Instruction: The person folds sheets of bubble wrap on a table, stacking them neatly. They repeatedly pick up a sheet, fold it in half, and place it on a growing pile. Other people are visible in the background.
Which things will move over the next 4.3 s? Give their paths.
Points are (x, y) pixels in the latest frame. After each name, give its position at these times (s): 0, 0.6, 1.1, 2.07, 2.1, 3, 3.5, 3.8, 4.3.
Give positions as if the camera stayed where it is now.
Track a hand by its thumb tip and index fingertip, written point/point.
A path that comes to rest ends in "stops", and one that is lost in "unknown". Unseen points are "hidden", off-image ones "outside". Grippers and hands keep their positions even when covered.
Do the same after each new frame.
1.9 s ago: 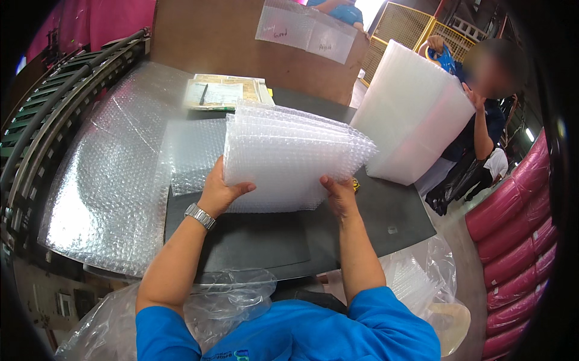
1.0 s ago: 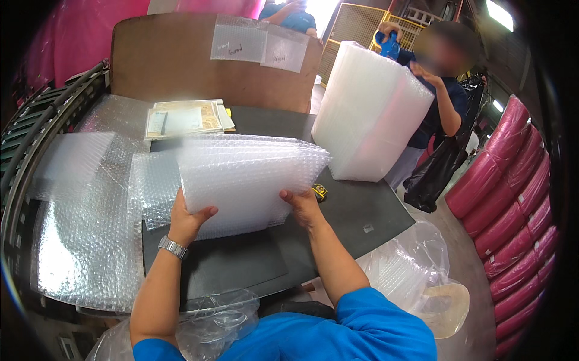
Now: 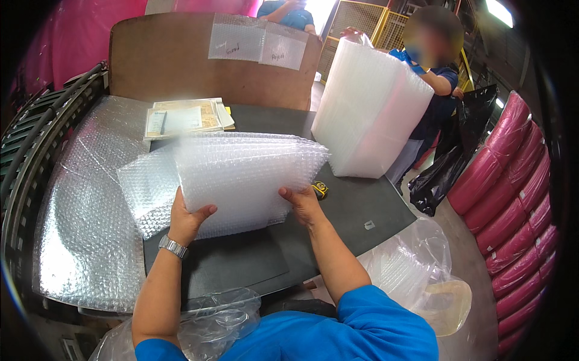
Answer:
stack of bubble wrap pouches: (244, 182) (244, 182) (241, 175) (154, 132) (144, 129) (126, 124) (126, 126) (230, 167) (457, 179)
left hand: (216, 207)/(198, 183) (215, 207)/(197, 184) (210, 199)/(192, 184) (138, 168)/(150, 160) (132, 166)/(148, 158) (110, 170)/(132, 156) (114, 173)/(131, 162) (209, 220)/(193, 202) (249, 224)/(244, 211)
right hand: (282, 190)/(280, 176) (280, 189)/(281, 175) (278, 188)/(282, 169) (261, 198)/(264, 185) (260, 199)/(263, 185) (254, 207)/(254, 193) (256, 208)/(254, 194) (294, 212)/(266, 189) (461, 229)/(451, 212)

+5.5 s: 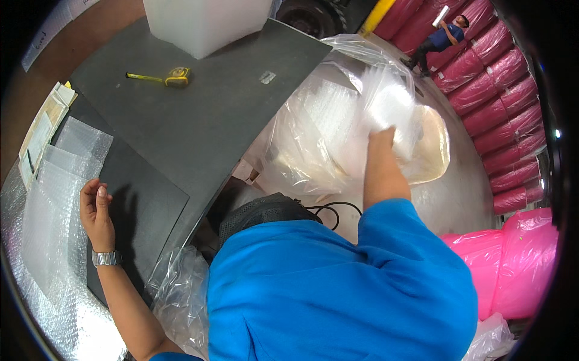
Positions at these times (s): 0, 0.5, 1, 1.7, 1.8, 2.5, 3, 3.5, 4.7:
stack of bubble wrap pouches: (387, 104) (360, 124) stops
stack of bubble wrap pouches: (61, 203) (61, 203) (61, 203) (61, 203) (61, 203) (61, 203) (61, 203) (61, 203) (74, 184)
left hand: (101, 189)/(99, 179) (98, 190)/(96, 181) (97, 192)/(96, 184) (94, 197)/(94, 191) (92, 196)/(93, 191) (92, 193)/(92, 188) (92, 192)/(92, 187) (46, 234)/(38, 231) (68, 256)/(54, 250)
right hand: (392, 126)/(385, 130) (386, 129)/(393, 139) (182, 102)/(180, 94) (123, 158)/(122, 154) (123, 158)/(122, 155) (124, 156)/(123, 153) (125, 153)/(124, 149) (97, 111)/(106, 100) (111, 152)/(96, 113)

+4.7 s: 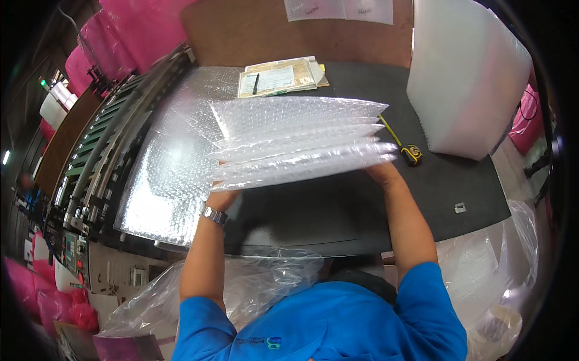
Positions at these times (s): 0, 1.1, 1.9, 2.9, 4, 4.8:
stack of bubble wrap pouches: (300, 149) (294, 148) (304, 163) (176, 156) (192, 168) (211, 164)
left hand: (247, 173)/(238, 157) (245, 176)/(208, 155) (285, 190)/(266, 164) (189, 211)/(157, 210) (190, 237)/(157, 227) (214, 229)/(192, 218)
right hand: (345, 164)/(351, 126) (338, 170)/(347, 132) (327, 135)/(314, 72) (319, 183)/(317, 162) (320, 185)/(318, 165) (325, 140)/(319, 125)

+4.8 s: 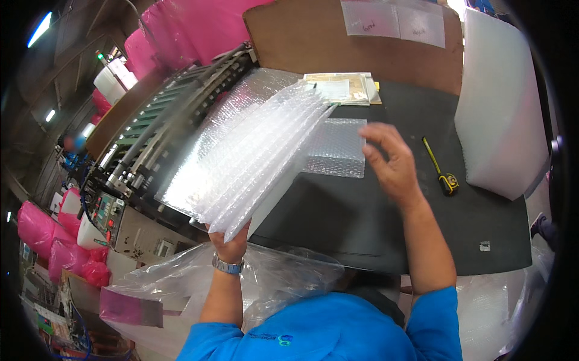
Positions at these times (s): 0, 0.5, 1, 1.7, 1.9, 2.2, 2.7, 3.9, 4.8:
stack of bubble wrap pouches: (258, 158) (281, 214) (188, 259) (275, 166) (265, 145) (257, 125) (250, 111) (410, 191) (502, 339)
left hand: (249, 218)/(230, 204) (280, 243)/(256, 220) (314, 225)/(290, 200) (236, 194)/(252, 187) (227, 176)/(247, 167) (229, 163)/(243, 157) (222, 151)/(242, 144) (315, 241)/(333, 217) (332, 240)/(337, 224)
right hand: (366, 152)/(362, 137) (337, 156)/(320, 149) (208, 148)/(198, 124) (319, 218)/(316, 181) (370, 182)/(369, 168) (366, 207)/(366, 192) (360, 221)/(357, 203) (438, 231)/(443, 206) unknown

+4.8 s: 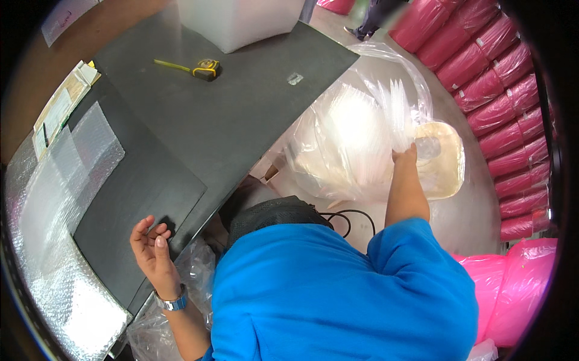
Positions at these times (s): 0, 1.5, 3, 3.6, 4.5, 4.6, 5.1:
stack of bubble wrap pouches: (71, 176) (71, 176) (88, 176) (91, 172) (53, 180) (53, 176) (58, 159)
left hand: (158, 237)/(145, 219) (74, 190)/(73, 184) (58, 206)/(46, 217) (63, 185)/(56, 194) (76, 209)/(52, 176) (98, 198)/(55, 173) (73, 191)/(50, 185)
right hand: (412, 140)/(405, 142) (142, 124)/(145, 103) (129, 111)/(132, 98) (121, 120)/(121, 88) (80, 120)/(27, 109) (74, 134)/(24, 121) unknown

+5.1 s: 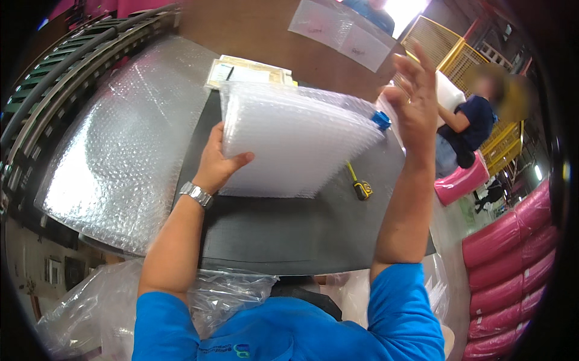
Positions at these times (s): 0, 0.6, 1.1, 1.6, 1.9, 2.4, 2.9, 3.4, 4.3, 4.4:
stack of bubble wrap pouches: (289, 140) (310, 135) (331, 137) (340, 143) (341, 148) (223, 100) (227, 102) (399, 196) (417, 322) (419, 320)
left hand: (257, 158)/(235, 122) (265, 166)/(249, 139) (262, 169)/(253, 146) (265, 174)/(261, 151) (269, 179)/(266, 155) (199, 127)/(214, 124) (198, 129)/(213, 127) (275, 195)/(277, 171) (261, 169)/(262, 155) (259, 168)/(259, 155)
right hand: (372, 105)/(393, 57) (330, 154)/(332, 138) (341, 153)/(344, 137) (345, 156)/(345, 138) (344, 157)/(340, 140) (324, 175)/(315, 167) (310, 181)/(304, 174) (384, 196)/(383, 182) (411, 342)/(405, 348) (423, 337)/(423, 349)

